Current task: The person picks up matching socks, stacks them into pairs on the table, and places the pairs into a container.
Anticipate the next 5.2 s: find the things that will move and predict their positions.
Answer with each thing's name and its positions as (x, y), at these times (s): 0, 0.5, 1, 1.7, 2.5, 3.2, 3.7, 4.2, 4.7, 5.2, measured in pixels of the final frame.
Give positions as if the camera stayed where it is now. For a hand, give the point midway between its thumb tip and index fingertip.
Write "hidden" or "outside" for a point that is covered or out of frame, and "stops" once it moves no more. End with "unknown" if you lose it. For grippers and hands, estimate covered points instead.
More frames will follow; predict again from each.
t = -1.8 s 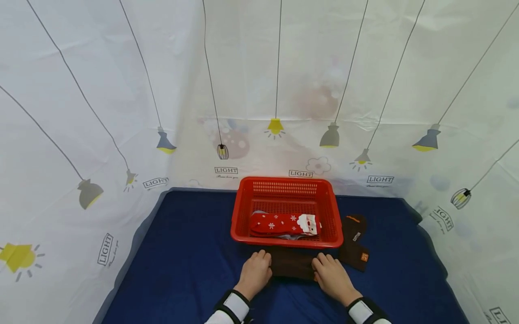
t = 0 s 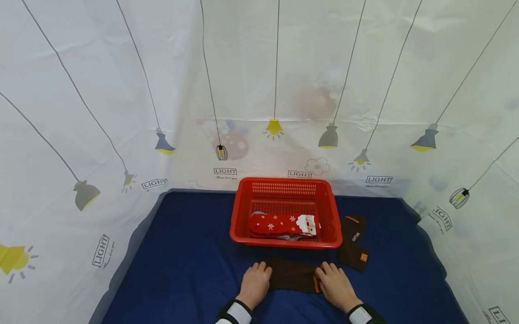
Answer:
brown sock with orange marks: (291, 275) (288, 275) (288, 275) (288, 275) (288, 273) (287, 275) (288, 285) (288, 291) (288, 280) (287, 277)
left hand: (268, 271) (263, 274) (259, 280) (260, 281) (259, 273) (258, 275) (257, 284) (256, 289) (257, 278) (257, 273)
right hand: (317, 274) (316, 277) (316, 282) (313, 280) (314, 276) (315, 276) (317, 284) (316, 287) (315, 276) (313, 272)

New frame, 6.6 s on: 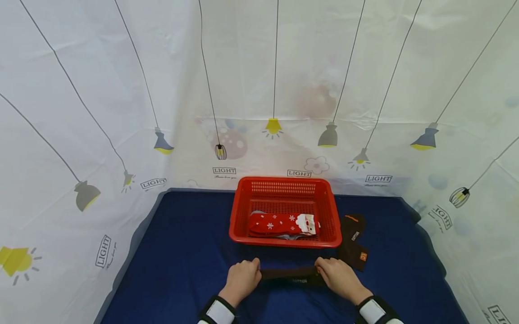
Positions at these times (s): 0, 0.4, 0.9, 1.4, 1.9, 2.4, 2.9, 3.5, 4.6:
left hand: (258, 266) (259, 266) (259, 266) (258, 259) (258, 259) (257, 274) (257, 277) (254, 275) (252, 270)

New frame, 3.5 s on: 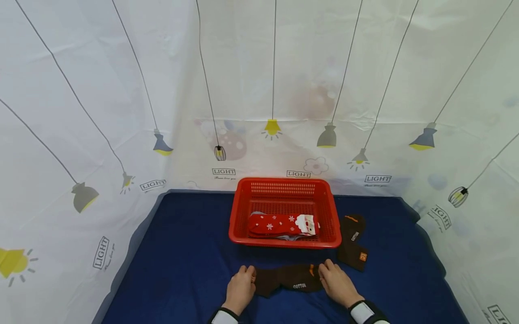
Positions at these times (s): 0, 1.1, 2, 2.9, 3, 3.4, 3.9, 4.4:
right hand: (318, 273) (320, 271) (299, 270) (262, 272) (260, 272) (257, 278) stops

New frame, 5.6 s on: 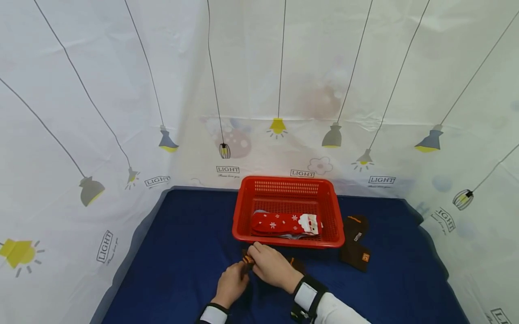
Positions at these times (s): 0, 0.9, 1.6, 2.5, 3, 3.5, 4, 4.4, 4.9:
brown sock with orange marks: (253, 263) (257, 264) (286, 276) (301, 281) (304, 281) (304, 281) (304, 280) (304, 281) (299, 281)
left hand: (247, 269) (245, 263) (250, 267) (257, 270) (264, 272) (275, 269) (277, 271) (277, 273) (267, 273)
right hand: (253, 257) (255, 248) (284, 255) (316, 260) (333, 268) (325, 263) (320, 264) (322, 265) (322, 271)

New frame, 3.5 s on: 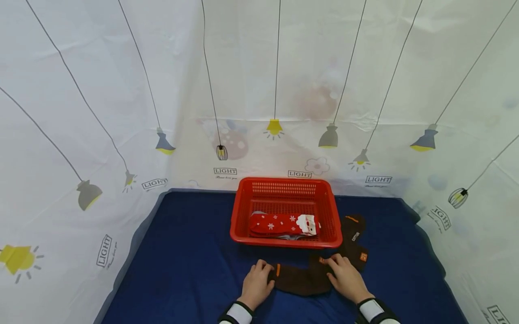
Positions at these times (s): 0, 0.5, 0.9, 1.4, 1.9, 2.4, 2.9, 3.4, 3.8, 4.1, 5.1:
brown sock with orange marks: (302, 281) (302, 281) (302, 281) (298, 281) (290, 283) (290, 283) (285, 282) stops
left hand: (273, 270) (275, 271) (275, 274) (266, 274) (256, 274) stops
right hand: (323, 263) (319, 264) (320, 265) (320, 271) (312, 276) (313, 273) (315, 267) (321, 261) (334, 248) stops

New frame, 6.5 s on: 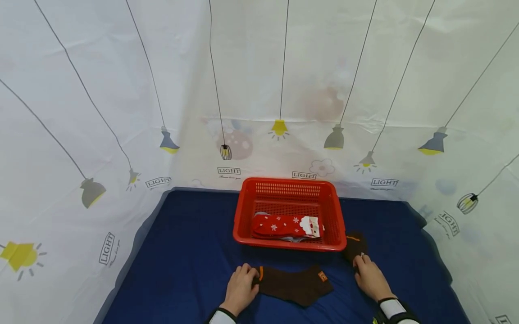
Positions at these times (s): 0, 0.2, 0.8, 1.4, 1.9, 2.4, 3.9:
brown sock with orange marks: (355, 253) (352, 257) (334, 264) (306, 270) (287, 272) (288, 276) (293, 280)
left hand: (259, 276) (259, 276) (260, 276) (260, 275) (259, 275) (261, 276) (284, 264)
right hand: (351, 264) (348, 268) (330, 271) (304, 268) (289, 270) (293, 283) (300, 280)

